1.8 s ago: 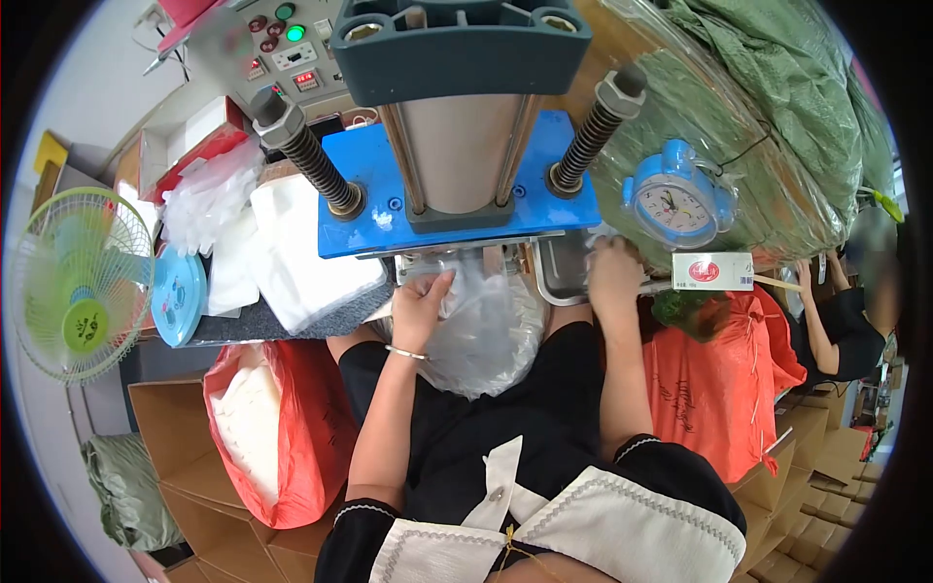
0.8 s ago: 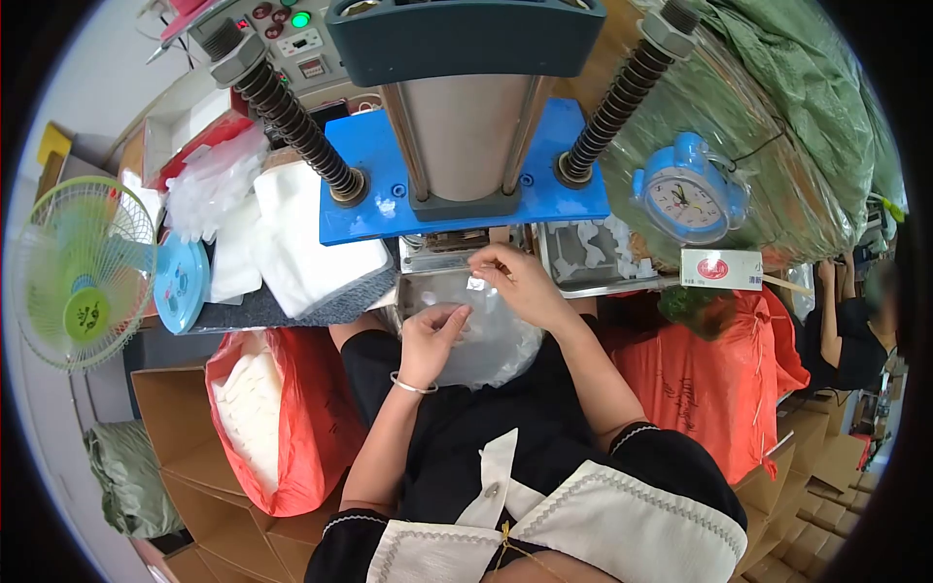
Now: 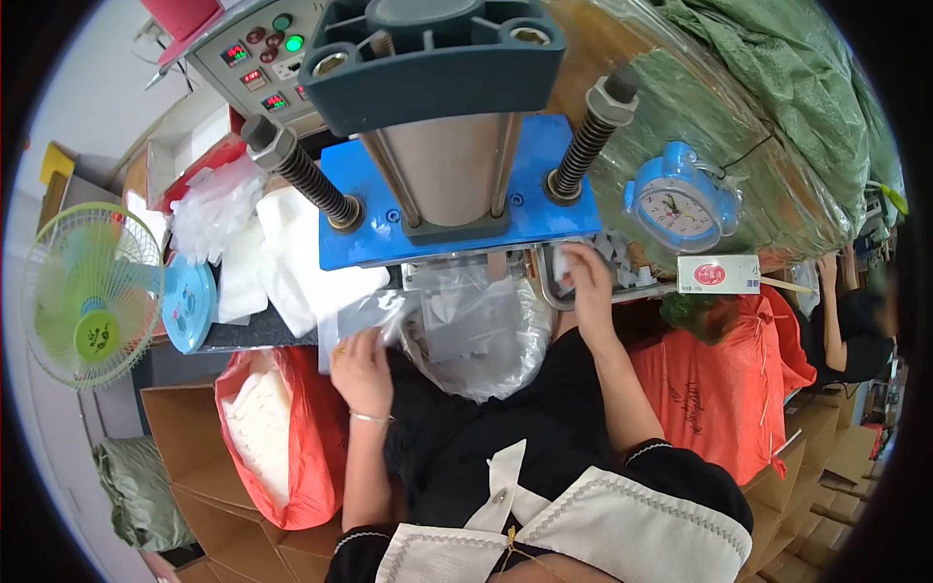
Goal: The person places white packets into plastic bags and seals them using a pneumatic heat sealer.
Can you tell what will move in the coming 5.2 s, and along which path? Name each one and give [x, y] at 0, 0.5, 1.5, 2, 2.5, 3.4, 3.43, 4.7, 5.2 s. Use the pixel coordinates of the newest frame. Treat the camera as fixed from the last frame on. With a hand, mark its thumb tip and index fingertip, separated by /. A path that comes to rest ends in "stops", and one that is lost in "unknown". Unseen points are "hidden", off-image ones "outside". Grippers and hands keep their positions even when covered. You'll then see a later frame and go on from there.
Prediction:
clear plastic bag: [362, 321] [474, 333] [476, 295] [467, 307] hidden hidden hidden hidden hidden
clear plastic bag: hidden hidden [323, 269] [357, 313] [478, 325] [466, 300] [466, 300] hidden hidden
clear plastic bag: hidden hidden hidden hidden [323, 272] [323, 272] [328, 274] [469, 300] [460, 302]
clear plastic bag: hidden hidden hidden hidden hidden hidden hidden [323, 270] [375, 323]
small white packet: [561, 262] [476, 295] hidden hidden hidden hidden hidden hidden hidden
left hand: [376, 340]/[375, 332] [452, 334]/[466, 343] [448, 279]/[454, 298] [398, 331]/[390, 320] [464, 340]/[458, 341] [388, 286]/[340, 263] [397, 301]/[356, 277] [450, 287]/[438, 299] [389, 335]/[384, 337]
right hand: [573, 259]/[567, 252] [491, 295]/[480, 291] [568, 241]/[568, 229] [561, 260]/[561, 246] [504, 280]/[496, 274] [555, 253]/[565, 237] [558, 249]/[567, 233] [562, 270]/[557, 255] [555, 268]/[549, 259]

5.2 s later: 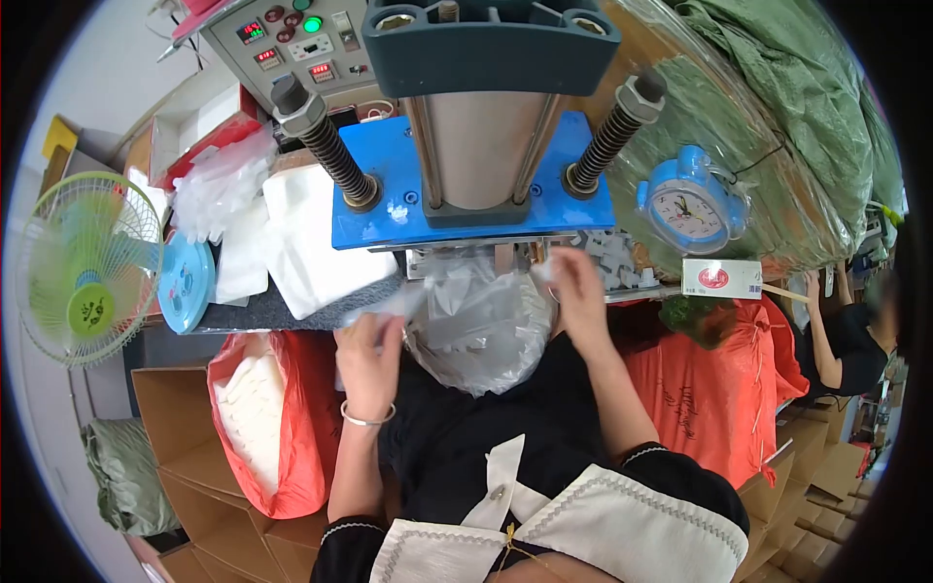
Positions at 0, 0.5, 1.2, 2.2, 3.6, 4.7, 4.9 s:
clear plastic bag: [379, 309] [477, 315] [468, 289] hidden hidden hidden hidden
clear plastic bag: hidden [330, 255] [360, 294] [479, 294] hidden hidden hidden
clear plastic bag: hidden hidden hidden [327, 251] [477, 290] hidden hidden
clear plastic bag: hidden hidden hidden hidden [329, 253] [484, 311] [480, 313]
small white packet: [542, 271] [484, 273] hidden hidden hidden hidden hidden
left hand: [393, 322]/[387, 324] [466, 308]/[467, 313] [403, 322]/[387, 300] [458, 278]/[457, 294] [459, 269]/[460, 285] [473, 320]/[471, 325] [473, 313]/[473, 319]
right hand: [562, 264]/[556, 255] [495, 272]/[489, 257] [571, 241]/[576, 230] [566, 272]/[565, 262] [586, 254]/[582, 240] [500, 269]/[494, 256] [488, 273]/[482, 259]

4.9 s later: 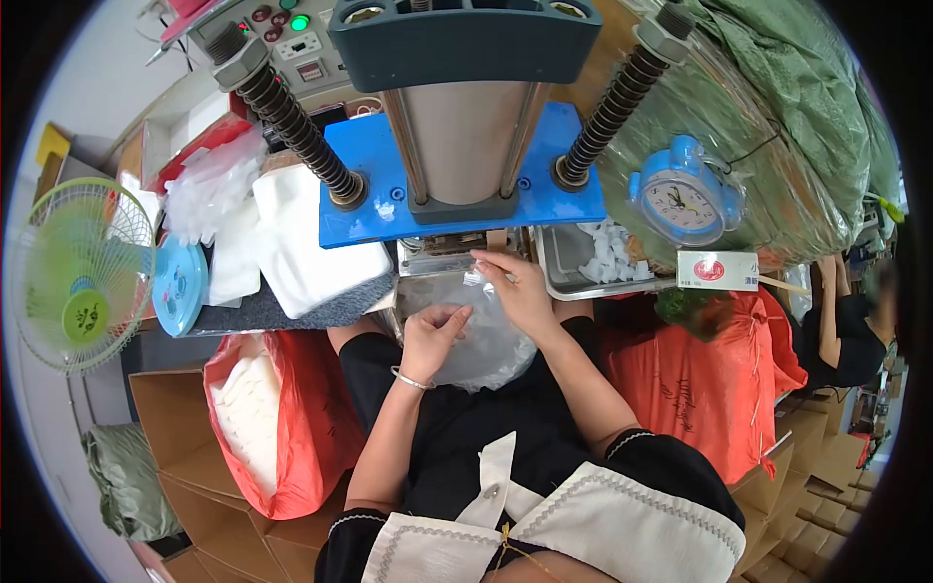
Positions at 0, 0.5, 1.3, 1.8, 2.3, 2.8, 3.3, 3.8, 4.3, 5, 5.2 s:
clear plastic bag: [472, 309] [462, 288] hidden hidden hidden hidden hidden hidden hidden hidden hidden
clear plastic bag: [321, 254] [321, 254] [476, 311] [471, 286] [463, 286] hidden hidden hidden hidden hidden hidden
clear plastic bag: hidden hidden [320, 254] [320, 254] [354, 307] [466, 306] [477, 307] [474, 282] [455, 291] hidden hidden
clear plastic bag: hidden hidden hidden hidden hidden [321, 252] [321, 252] [321, 252] [352, 300] [473, 296] [472, 284]
small white packet: hidden hidden hidden hidden [551, 252] [482, 270] [482, 272] hidden hidden hidden hidden
small white packet: hidden hidden hidden hidden hidden hidden hidden hidden [573, 235] [469, 248] hidden
left hand: [466, 309]/[466, 315] [398, 259]/[360, 251] [460, 316]/[456, 317] [449, 266]/[451, 277] [368, 321]/[365, 314] [452, 313]/[449, 318] [473, 315]/[474, 314] [455, 271]/[458, 280] [373, 309]/[372, 309] [453, 288]/[456, 296] [451, 263]/[451, 276]
right hand: [479, 268]/[474, 254] [563, 268]/[563, 257] [483, 270]/[477, 259] [558, 229]/[559, 216] [553, 247]/[553, 236] [485, 263]/[478, 249] [485, 264]/[477, 254] [562, 231]/[561, 213] [565, 240]/[571, 226] [517, 252]/[517, 238] [561, 231]/[559, 218]

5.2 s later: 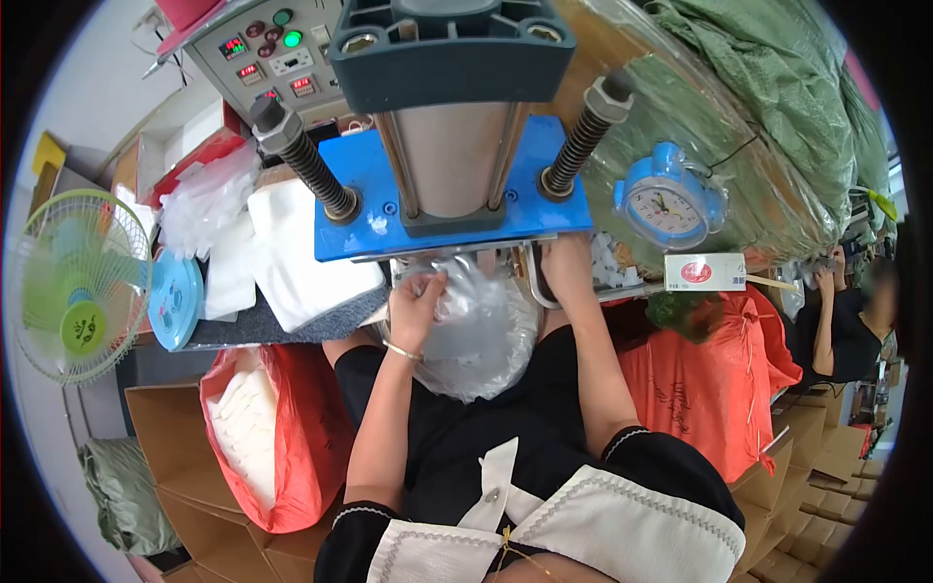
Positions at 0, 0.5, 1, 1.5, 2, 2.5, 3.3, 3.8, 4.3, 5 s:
clear plastic bag: [315, 265] [350, 316] [456, 322] [457, 298] hidden hidden hidden hidden hidden hidden
clear plastic bag: hidden hidden [313, 265] [313, 265] [422, 314] [465, 323] [453, 296] hidden hidden hidden
clear plastic bag: hidden hidden hidden hidden hidden [312, 266] [312, 266] [435, 319] [460, 306] [453, 299]
clear plastic bag: hidden hidden hidden hidden hidden hidden hidden hidden [315, 267] [362, 314]
small white packet: hidden [540, 256] [460, 286] hidden hidden hidden hidden hidden hidden hidden
small white packet: hidden hidden hidden hidden hidden hidden hidden [501, 285] [455, 257] hidden
left hand: [442, 275]/[443, 288] [367, 324]/[362, 326] [450, 322]/[450, 323] [400, 276]/[371, 273] [423, 336]/[406, 335] [456, 324]/[453, 326] [389, 275]/[364, 269] [416, 338]/[406, 337] [447, 302]/[452, 312] [371, 331]/[366, 333]
right hand: [550, 241]/[547, 228] [541, 259]/[540, 252] [460, 291]/[459, 282] [544, 260]/[544, 248] [503, 291]/[491, 276] [481, 277]/[470, 265] [550, 251]/[545, 234] [515, 280]/[506, 275] [507, 256]/[505, 246] [538, 262]/[541, 251]

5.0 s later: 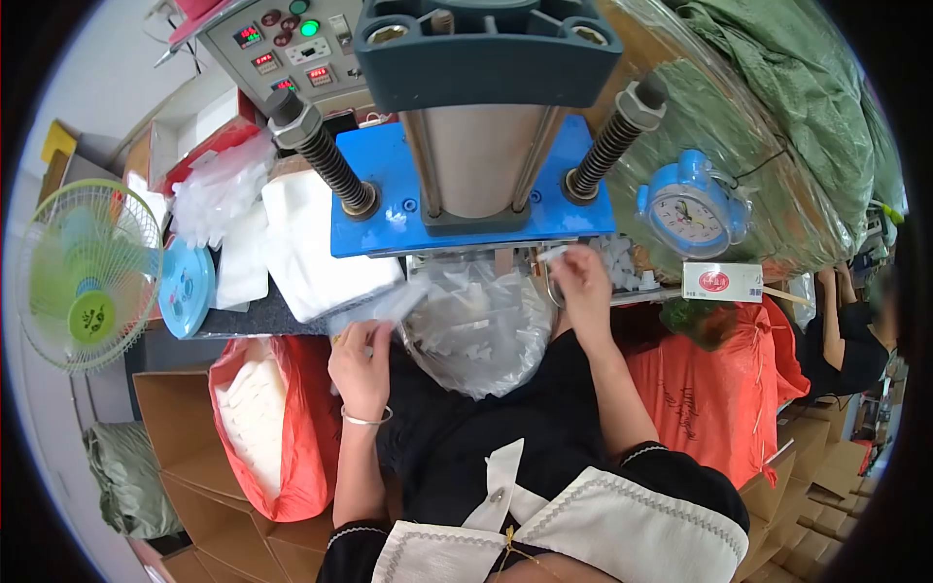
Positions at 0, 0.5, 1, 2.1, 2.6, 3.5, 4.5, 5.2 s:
clear plastic bag: [376, 309] [473, 319] [471, 295] hidden hidden hidden hidden hidden
clear plastic bag: hidden [328, 260] [328, 260] [476, 324] [479, 320] [470, 295] hidden hidden
clear plastic bag: hidden hidden hidden [331, 258] [331, 258] [382, 319] [483, 313] [474, 298]
small white packet: [551, 255] [489, 273] hidden hidden hidden hidden hidden hidden
small white packet: hidden hidden hidden hidden hidden [545, 271] [508, 271] hidden
left hand: [386, 327]/[380, 329] [468, 317]/[468, 322] [395, 278]/[348, 262] [474, 327]/[473, 332] [474, 322]/[476, 326] [392, 329]/[383, 332] [467, 313]/[466, 314] [440, 276]/[425, 277]
right hand: [557, 263]/[560, 251] [491, 282]/[483, 269] [565, 246]/[564, 229] [488, 285]/[487, 263] [488, 287]/[491, 261] [548, 272]/[551, 256] [505, 271]/[511, 255] [574, 243]/[573, 225]

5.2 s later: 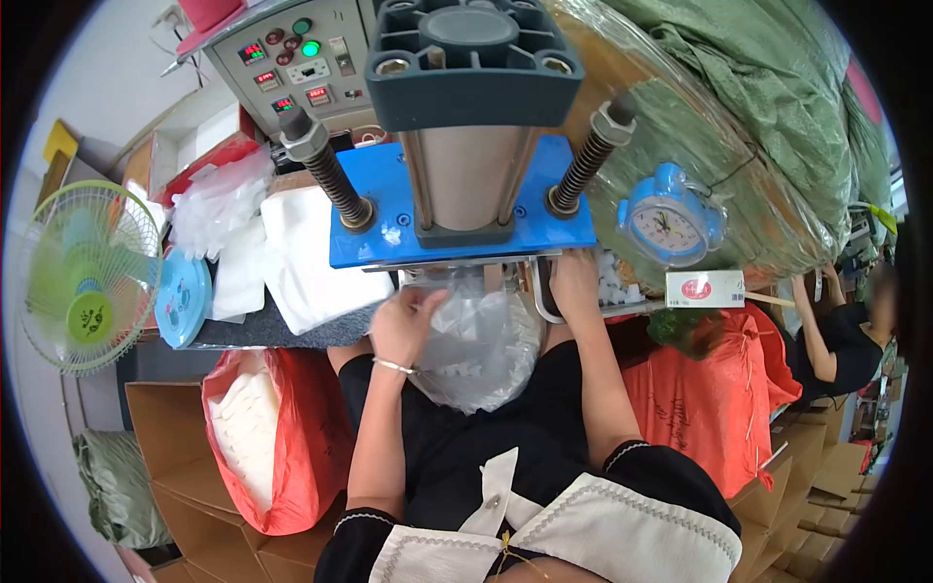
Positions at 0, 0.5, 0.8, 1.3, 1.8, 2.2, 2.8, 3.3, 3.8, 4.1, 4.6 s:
clear plastic bag: [324, 268] [435, 326] [468, 332] [460, 310] hidden hidden hidden hidden hidden hidden hidden
clear plastic bag: hidden hidden [324, 271] [324, 271] [445, 329] [466, 333] [460, 313] hidden hidden hidden hidden
clear plastic bag: hidden hidden hidden hidden [336, 282] [336, 282] [336, 282] [451, 330] [469, 334] [465, 317] [461, 337]
clear plastic bag: hidden hidden hidden hidden hidden hidden hidden hidden [327, 273] [327, 273] [344, 294]
small white packet: hidden [497, 302] [469, 301] hidden hidden hidden hidden hidden hidden hidden hidden
small white packet: hidden hidden hidden hidden [504, 292] [480, 295] hidden hidden hidden hidden hidden
small white packet: hidden hidden hidden hidden hidden hidden hidden [500, 295] [476, 292] [465, 269] hidden
left hand: [432, 291]/[417, 293] [423, 350]/[408, 350] [462, 335]/[462, 339] [402, 286]/[358, 275] [435, 348]/[424, 349] [459, 340]/[451, 342] [423, 294]/[404, 291] [430, 349]/[418, 350] [462, 337]/[465, 342] [457, 316]/[460, 325] [397, 325]/[371, 299]
right hand: [560, 259]/[559, 242] [515, 295]/[507, 288] [473, 296]/[464, 287] [549, 258]/[550, 244] [504, 306]/[506, 289] [480, 302]/[483, 287] [552, 260]/[546, 240] [510, 298]/[503, 275] [484, 290]/[476, 279] [512, 280]/[516, 264] [561, 251]/[565, 238]

